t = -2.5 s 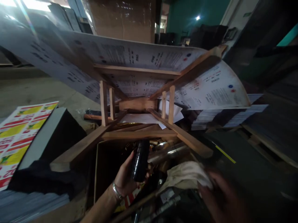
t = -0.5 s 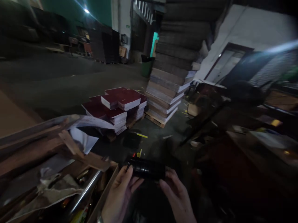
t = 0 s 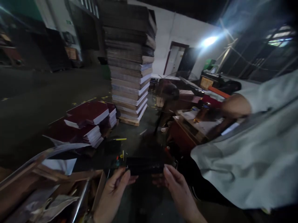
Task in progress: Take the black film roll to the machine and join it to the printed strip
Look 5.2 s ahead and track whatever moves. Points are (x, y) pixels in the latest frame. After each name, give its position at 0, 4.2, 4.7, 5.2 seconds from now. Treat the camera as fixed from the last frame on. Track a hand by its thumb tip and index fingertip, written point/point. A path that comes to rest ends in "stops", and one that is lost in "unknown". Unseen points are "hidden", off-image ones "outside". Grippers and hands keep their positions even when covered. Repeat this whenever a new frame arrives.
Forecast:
black film roll: (145, 166) outside outside outside
right hand: (164, 168)/(159, 167) outside unknown

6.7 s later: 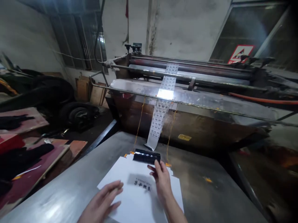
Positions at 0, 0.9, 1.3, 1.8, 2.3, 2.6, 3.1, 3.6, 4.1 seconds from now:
black film roll: (147, 157) (155, 142) (149, 146) (150, 147) (153, 147) (154, 149) (153, 149) (153, 149) (159, 161)
printed silver foil strip: (162, 104) (163, 102) (161, 108) (162, 111) (162, 112) (162, 111) (163, 110) (163, 111) (161, 112)
right hand: (156, 161)/(154, 161) (161, 143)/(160, 145) (155, 146)/(154, 149) (167, 141)/(157, 140) (159, 147)/(160, 145) (159, 151)/(161, 148) (159, 152)/(161, 149) (162, 151)/(163, 153) (169, 165)/(165, 165)

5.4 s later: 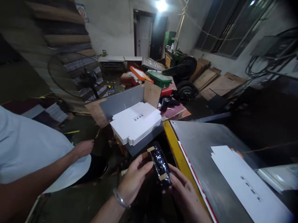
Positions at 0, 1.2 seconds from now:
black film roll: (159, 165) (147, 164)
left hand: (153, 161)/(154, 152) (147, 167)/(138, 154)

